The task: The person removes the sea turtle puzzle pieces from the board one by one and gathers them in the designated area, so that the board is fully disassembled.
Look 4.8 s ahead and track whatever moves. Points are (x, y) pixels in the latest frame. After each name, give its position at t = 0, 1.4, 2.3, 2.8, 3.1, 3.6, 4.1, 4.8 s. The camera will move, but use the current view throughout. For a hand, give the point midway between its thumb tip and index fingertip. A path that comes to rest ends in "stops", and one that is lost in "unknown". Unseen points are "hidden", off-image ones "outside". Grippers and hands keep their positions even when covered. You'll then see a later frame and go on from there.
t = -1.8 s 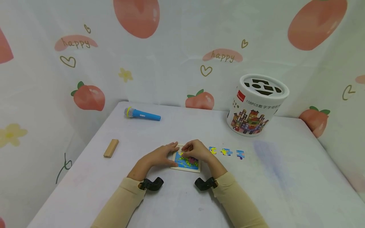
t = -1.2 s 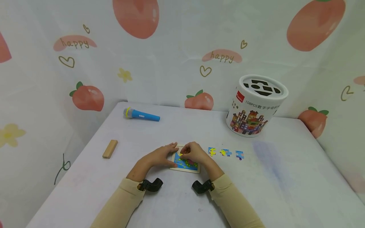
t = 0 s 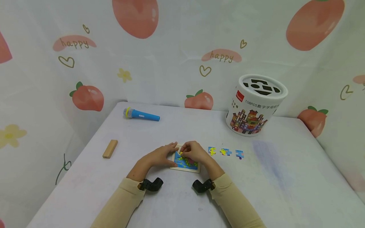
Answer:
light blue puzzle piece with yellow-green patch: (179, 156) (200, 158) (211, 161) stops
right hand: (178, 155) (201, 157) (212, 160) (213, 161) (214, 162) (212, 163) (212, 165) (204, 161)

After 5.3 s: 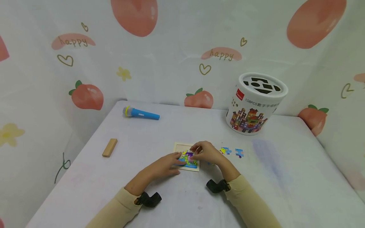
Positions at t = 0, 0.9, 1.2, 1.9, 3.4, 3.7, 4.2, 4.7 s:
yellow, green and purple puzzle piece: (186, 155) (186, 155) (186, 155) (187, 154) (219, 160) (223, 162) stops
right hand: (188, 156) (184, 154) (184, 153) (186, 151) (220, 157) (224, 157) stops

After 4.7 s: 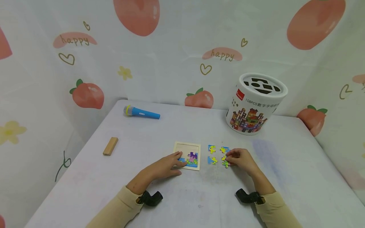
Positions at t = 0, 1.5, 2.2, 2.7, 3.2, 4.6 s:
right hand: (225, 158) (225, 159) (215, 153) (196, 155) (190, 155) (193, 153)

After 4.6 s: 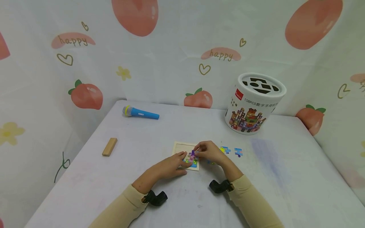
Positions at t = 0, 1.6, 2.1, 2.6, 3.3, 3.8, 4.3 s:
purple and pink puzzle piece: (194, 154) (223, 153) (234, 157) (239, 162) stops
right hand: (192, 153) (225, 153) (236, 156) (242, 160) (241, 163) stops

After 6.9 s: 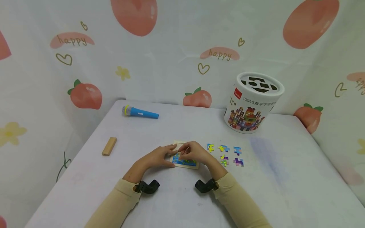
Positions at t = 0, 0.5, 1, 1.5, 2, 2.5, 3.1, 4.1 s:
blue corner puzzle piece: (177, 160) (176, 159) (177, 159) (177, 159) (177, 159) (181, 159) (195, 164) (210, 172)
right hand: (177, 156) (175, 159) (175, 159) (176, 158) (176, 155) (181, 154) (195, 160) (210, 168)

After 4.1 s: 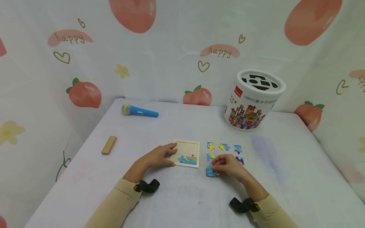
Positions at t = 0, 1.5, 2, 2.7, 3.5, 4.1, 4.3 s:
right hand: (210, 167) (213, 172) (213, 172) (213, 172) (204, 161) (189, 158) (185, 159)

